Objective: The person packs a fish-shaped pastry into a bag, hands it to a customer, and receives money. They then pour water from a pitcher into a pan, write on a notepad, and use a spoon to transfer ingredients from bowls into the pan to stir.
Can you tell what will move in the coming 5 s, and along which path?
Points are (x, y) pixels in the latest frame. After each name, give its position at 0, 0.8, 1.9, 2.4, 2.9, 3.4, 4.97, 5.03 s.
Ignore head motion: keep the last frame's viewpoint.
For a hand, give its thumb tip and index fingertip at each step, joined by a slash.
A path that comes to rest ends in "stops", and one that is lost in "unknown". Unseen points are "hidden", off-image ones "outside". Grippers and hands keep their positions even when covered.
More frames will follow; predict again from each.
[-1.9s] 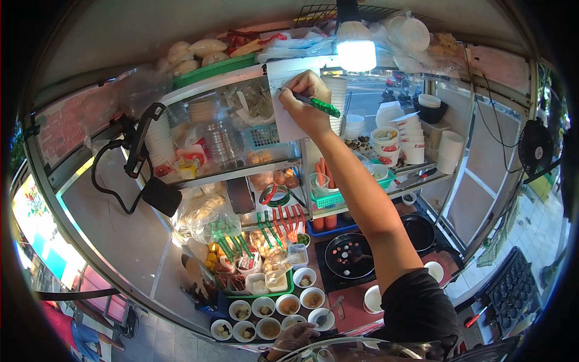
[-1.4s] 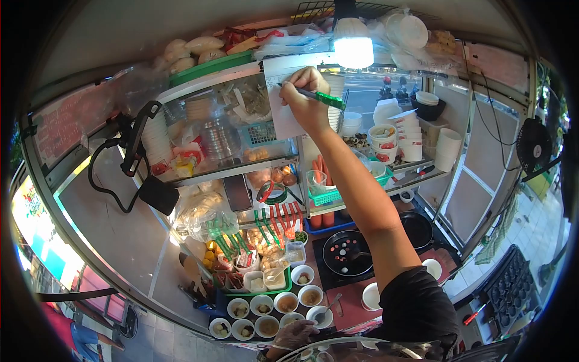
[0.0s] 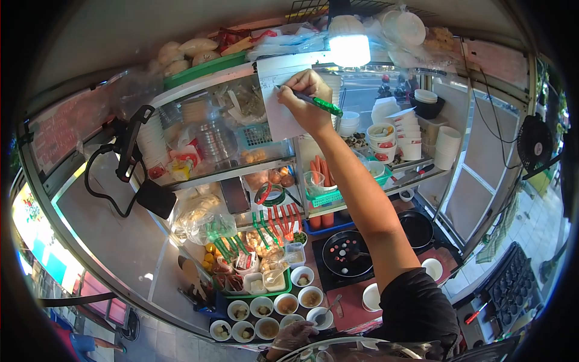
green pen: (311, 100) (314, 159) hidden hidden hidden hidden hidden hidden
left hand: (310, 328)/(313, 325) (309, 329)/(312, 327) (320, 346)/(323, 343) (373, 285)/(374, 277) (355, 208)/(355, 187) (364, 232)/(363, 215) (361, 328)/(358, 326) (360, 338)/(358, 336)
right hand: (281, 91)/(295, 92) (279, 167)/(290, 163) (281, 271)/(283, 261) (446, 246)/(449, 239) (447, 247)/(447, 240) (442, 247)/(446, 241) (401, 330)/(403, 324) (402, 325)/(404, 317)

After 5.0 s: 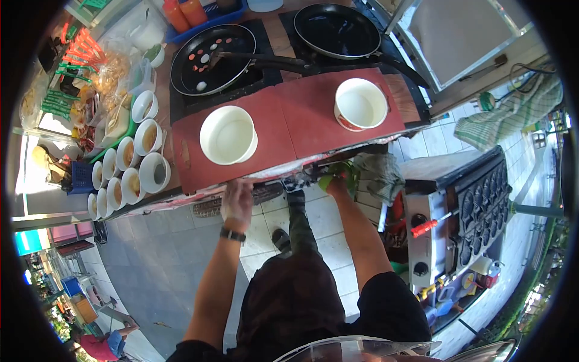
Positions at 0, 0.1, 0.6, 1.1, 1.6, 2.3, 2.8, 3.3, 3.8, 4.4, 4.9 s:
metal spoon: (161, 159) (161, 159) (161, 159) (161, 159) (161, 159) (161, 159) (161, 159) (161, 159) (150, 156) (136, 126) (146, 118)
left hand: (241, 186)/(239, 182) (243, 202)/(242, 198) (267, 260)/(270, 262) (271, 262)/(269, 265) (270, 263)/(269, 267) (237, 261)/(239, 263) (231, 226)/(235, 229) (207, 225)/(211, 222) (96, 203)/(96, 200) (146, 148)/(128, 126) (150, 143)/(130, 126)
right hand: (328, 189)/(332, 181) (332, 180)/(336, 170) (336, 170)/(343, 166) (337, 177)/(342, 167) (341, 170)/(342, 167) (336, 208)/(327, 208) (395, 70)/(401, 55) (271, 25)/(274, 2) (140, 138)/(145, 133) (120, 117)/(130, 120) (134, 100)/(141, 110)

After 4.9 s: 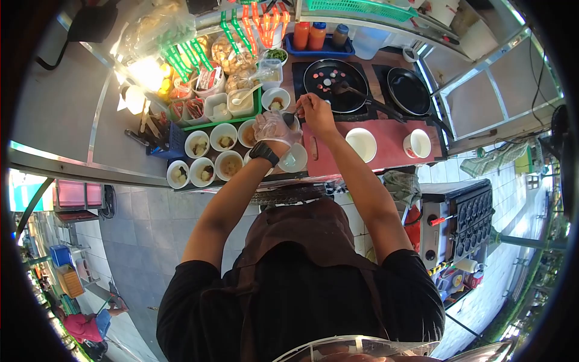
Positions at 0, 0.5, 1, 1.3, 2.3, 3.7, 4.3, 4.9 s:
metal spoon: (295, 113) (323, 114) (342, 126) (345, 123) (350, 66) (346, 63) (337, 73) (332, 70)
small white bowl of brown seasoning: (288, 124) (319, 126) (335, 134) (334, 134) (328, 80) (327, 77) (323, 72) (321, 77)
left hand: (298, 133)/(274, 114) (331, 136)/(306, 113) (352, 140)/(324, 120) (351, 137)/(324, 118) (342, 93)/(330, 57) (327, 79)/(336, 55) (324, 66)/(342, 53) (324, 72)/(338, 58)
right hand: (301, 98)/(298, 107) (331, 95)/(328, 105) (349, 109)/(347, 114) (353, 106)/(352, 112) (357, 68)/(354, 67) (357, 52)/(352, 56) (349, 55)/(345, 58) (345, 60)/(342, 60)

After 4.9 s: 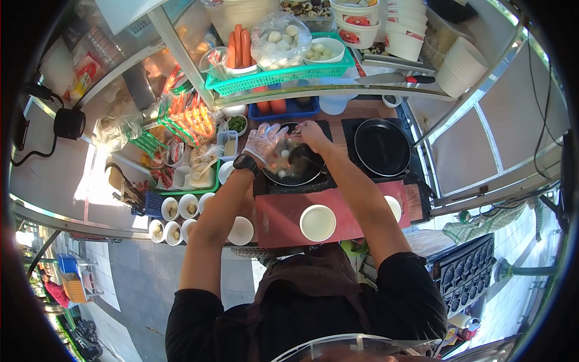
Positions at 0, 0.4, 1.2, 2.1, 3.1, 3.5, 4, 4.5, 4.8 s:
metal spoon: (290, 135) (296, 130) (300, 129) (301, 125) (263, 162) (261, 161) (262, 166) (297, 133) (296, 134)
small white bowl of brown seasoning: (274, 147) (272, 144) (272, 144) (272, 144) (262, 157) (258, 163) (263, 168) (269, 150) (273, 145)
left hand: (273, 144)/(286, 127) (273, 143)/(283, 126) (274, 145)/(283, 127) (272, 147)/(283, 130) (276, 169)/(258, 140) (275, 175)/(252, 149) (276, 175)/(259, 153) (278, 157)/(275, 134) (274, 144)/(288, 129)
right hand: (302, 123)/(299, 124) (304, 120)/(302, 120) (309, 116)/(305, 118) (311, 116)/(306, 118) (274, 163)/(270, 159) (264, 179)/(262, 170) (265, 165)/(266, 160) (311, 121)/(306, 126) (312, 123)/(308, 125)

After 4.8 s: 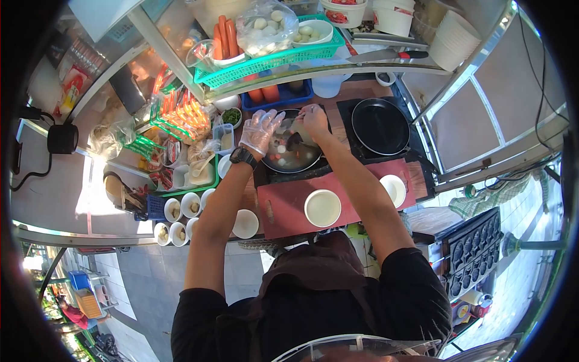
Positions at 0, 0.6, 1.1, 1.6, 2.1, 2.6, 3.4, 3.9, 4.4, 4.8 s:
metal spoon: (292, 120) (282, 123) (258, 141) (269, 121) (272, 123) (279, 110) (293, 124) (278, 115) (280, 112) (286, 112)
small white bowl of brown seasoning: (270, 133) (267, 133) (257, 136) (265, 132) (267, 124) (271, 121) (268, 132) (268, 117) (273, 115) (275, 115)
left hand: (270, 132)/(283, 116) (275, 141)/(272, 114) (271, 147)/(252, 121) (277, 142)/(260, 116) (281, 138)/(263, 111) (283, 134)/(264, 108) (267, 138)/(277, 116) (280, 132)/(267, 100) (283, 129)/(266, 94) (283, 128)/(272, 96)
right hand: (307, 108)/(303, 110) (292, 110)/(289, 114) (272, 134)/(266, 133) (281, 122)/(274, 122) (285, 113)/(281, 114) (289, 105)/(286, 107) (302, 110)/(299, 115) (282, 113)/(278, 111) (290, 101)/(287, 100) (293, 104)/(290, 102)

